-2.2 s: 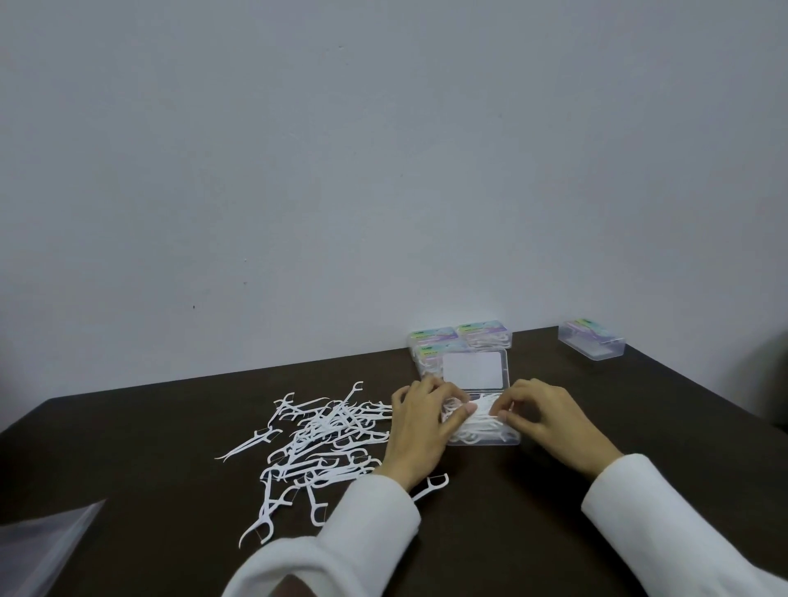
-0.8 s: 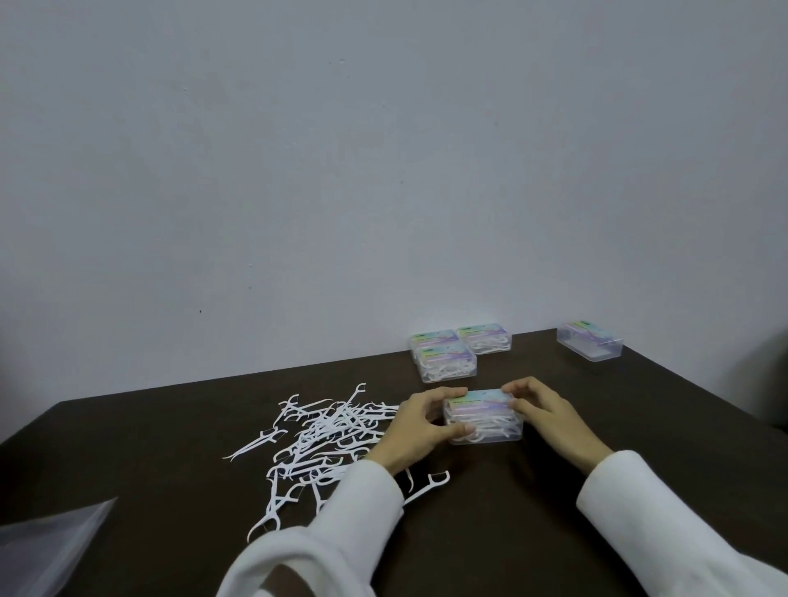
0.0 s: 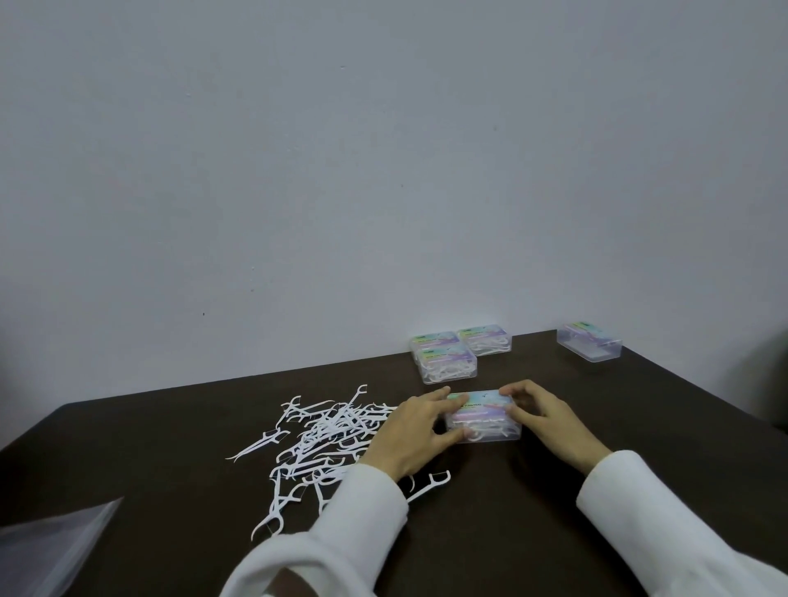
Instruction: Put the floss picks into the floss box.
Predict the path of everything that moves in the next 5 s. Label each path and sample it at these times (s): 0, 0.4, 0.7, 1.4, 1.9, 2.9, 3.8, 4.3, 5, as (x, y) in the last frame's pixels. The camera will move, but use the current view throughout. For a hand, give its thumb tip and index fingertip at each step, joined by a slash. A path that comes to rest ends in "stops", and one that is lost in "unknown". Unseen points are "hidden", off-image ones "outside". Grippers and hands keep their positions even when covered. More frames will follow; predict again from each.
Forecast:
clear plastic floss box: (484, 416) (485, 414) (498, 396) (510, 363) (495, 353) stops
clear plastic floss box: (589, 342) (589, 342) (589, 342) (589, 342) (589, 342) (573, 352) (504, 391) (503, 404) (490, 412)
left hand: (472, 426)/(469, 386) (473, 425)/(465, 388) (486, 403)/(477, 372) (464, 362)/(462, 346) (454, 366)/(461, 344) (486, 362)/(494, 343) (486, 405)/(487, 368) (476, 448)/(478, 414) (445, 419)/(458, 380)
right hand: (504, 404)/(497, 391) (498, 405)/(495, 389) (499, 408)/(499, 380) (510, 373)/(512, 351) (500, 360)/(504, 341) (559, 367)/(581, 342) (495, 411)/(493, 357) (488, 424)/(492, 369) (493, 435)/(504, 386)

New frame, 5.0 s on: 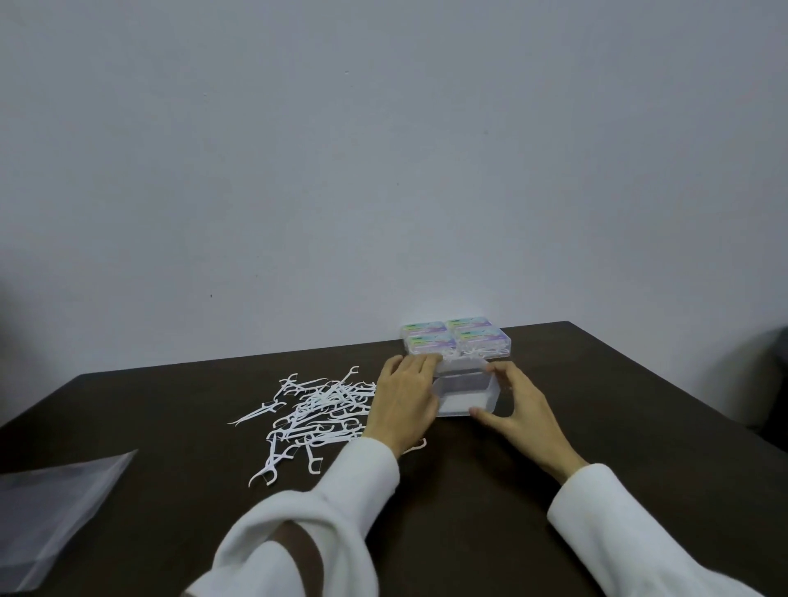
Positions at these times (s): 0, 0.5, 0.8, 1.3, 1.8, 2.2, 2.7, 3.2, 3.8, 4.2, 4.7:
bunch of white floss picks: hidden hidden hidden hidden hidden hidden (348, 415) (372, 404) (396, 386) (452, 369) (460, 400)
bunch of white floss picks: hidden hidden hidden hidden hidden hidden hidden (317, 409) (334, 396) (346, 367) (411, 358)
left hand: (426, 394)/(439, 360) (379, 381)/(387, 344) (346, 395)/(353, 367) (270, 455)/(293, 436) (290, 452)/(302, 429) (314, 450)/(314, 417) (326, 439)/(311, 398) (332, 428)/(322, 393) (329, 397)/(332, 394) (341, 361)/(343, 358) (415, 349)/(414, 348)
right hand: (466, 409)/(479, 366) (471, 434)/(493, 371) (460, 411)/(465, 374) (384, 447)/(385, 445) (349, 442)/(343, 413) (336, 428)/(341, 393) (345, 418)/(345, 405) (371, 406)/(371, 397) (409, 384)/(407, 380) (463, 372)/(459, 367) (463, 394)/(458, 381)

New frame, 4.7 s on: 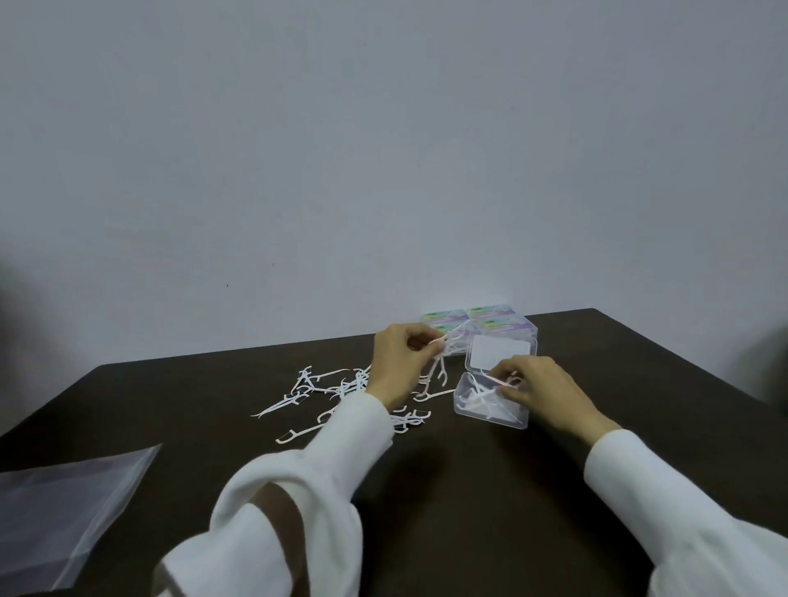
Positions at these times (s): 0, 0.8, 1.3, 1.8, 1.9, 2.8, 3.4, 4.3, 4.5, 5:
bunch of white floss picks: (441, 350) (482, 345) (482, 373) (489, 399) (489, 399) hidden hidden hidden hidden hidden
left hand: (444, 340)/(443, 339) (481, 338)/(480, 334) (471, 347)/(473, 342) (467, 374)/(489, 366) (461, 370)/(482, 365) (477, 398)/(478, 382) (389, 385)/(394, 373) (346, 413)/(344, 389) (348, 408)/(351, 388) (352, 397)/(357, 382)
right hand: (494, 386)/(487, 373) (471, 367)/(475, 361) (497, 383)/(494, 377) (507, 369)/(503, 363) (502, 377)/(499, 374) (501, 402)/(495, 394) (428, 395)/(419, 379) (380, 412)/(380, 402) (378, 410)/(382, 400) (377, 413)/(383, 409)

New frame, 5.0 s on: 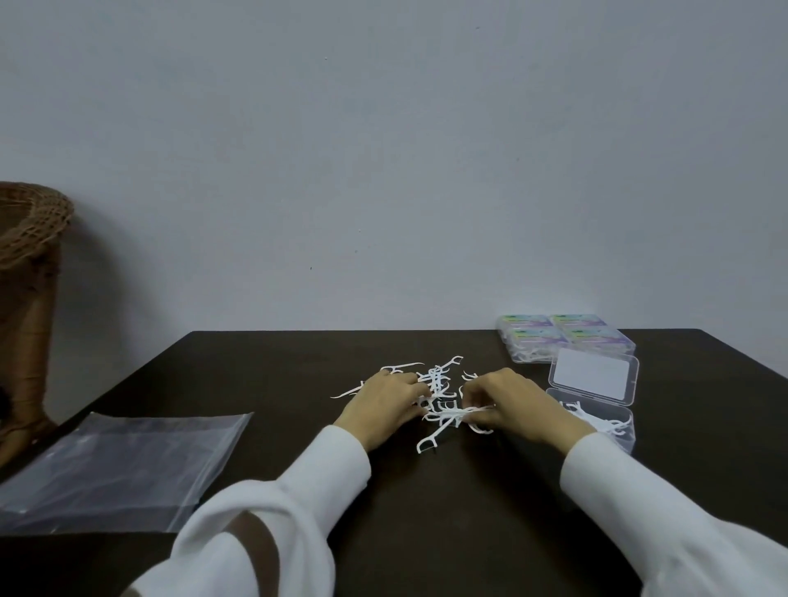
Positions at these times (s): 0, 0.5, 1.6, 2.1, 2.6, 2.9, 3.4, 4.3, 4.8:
bunch of white floss picks: (456, 412) (494, 377) (587, 424) (587, 424) hidden hidden hidden hidden hidden
few white floss picks: (427, 396) (425, 373) (565, 364) (584, 371) (581, 400) (580, 412) (583, 407) hidden hidden
left hand: (432, 393)/(435, 379) (419, 385)/(427, 372) (561, 369)/(557, 372) (590, 369)/(582, 381) (560, 369)/(551, 385) (506, 365)/(513, 376) (473, 364)/(479, 375) (425, 412)/(414, 371) (417, 409)/(409, 377)
right hand: (458, 413)/(464, 410) (500, 381)/(505, 386) (594, 384)/(596, 372) (587, 383)/(586, 380) (588, 402)/(590, 399) (587, 409)/(585, 405) (573, 395)/(577, 390) (479, 421)/(473, 368) (455, 407)/(449, 397)

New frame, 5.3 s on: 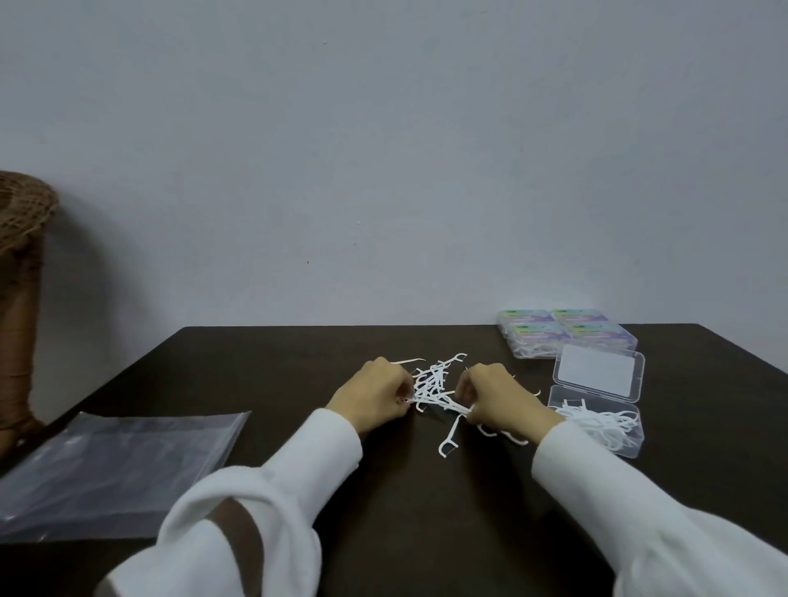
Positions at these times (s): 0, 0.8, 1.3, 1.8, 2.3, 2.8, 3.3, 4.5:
bunch of white floss picks: (453, 402) (509, 357) (600, 399) (603, 423) hidden hidden hidden hidden
bunch of white floss picks: (421, 386) (448, 365) (533, 348) (583, 351) (601, 374) (604, 396) (606, 406) (590, 421)
left hand: (403, 396)/(410, 392) (431, 373)/(440, 367) (515, 363)/(520, 350) (570, 374)/(570, 361) (565, 390)/(566, 373) (579, 401)/(585, 384) (587, 406)/(588, 386) (572, 396)/(573, 386)
right hand: (468, 413)/(455, 397) (520, 371)/(512, 359) (609, 404)/(598, 396) (599, 378)/(611, 319) (631, 380)/(632, 372) (650, 379)/(653, 374) (618, 407)/(610, 399) (605, 429)/(595, 413)

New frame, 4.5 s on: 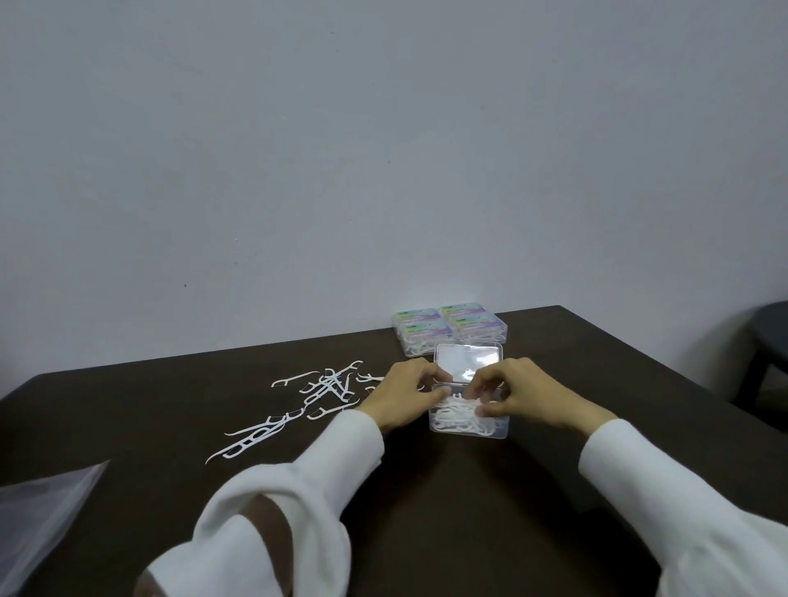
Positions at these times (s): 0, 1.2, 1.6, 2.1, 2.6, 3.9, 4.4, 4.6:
bunch of white floss picks: (326, 389) (326, 389) (326, 389) (326, 389) (326, 389) (322, 396) (331, 411) (336, 419)
left hand: (446, 386)/(449, 376) (447, 396)/(449, 384) (440, 388)/(452, 387) (438, 384)/(450, 383) (395, 386)/(413, 382) (299, 382)/(299, 357) (305, 412)/(306, 384) (307, 416)/(312, 404)
right hand: (473, 411)/(464, 398) (454, 401)/(462, 401) (463, 407)/(465, 403) (480, 403)/(471, 398) (438, 390)/(429, 389) (355, 388)/(318, 364) (351, 401)/(343, 396) (360, 410)/(361, 407)

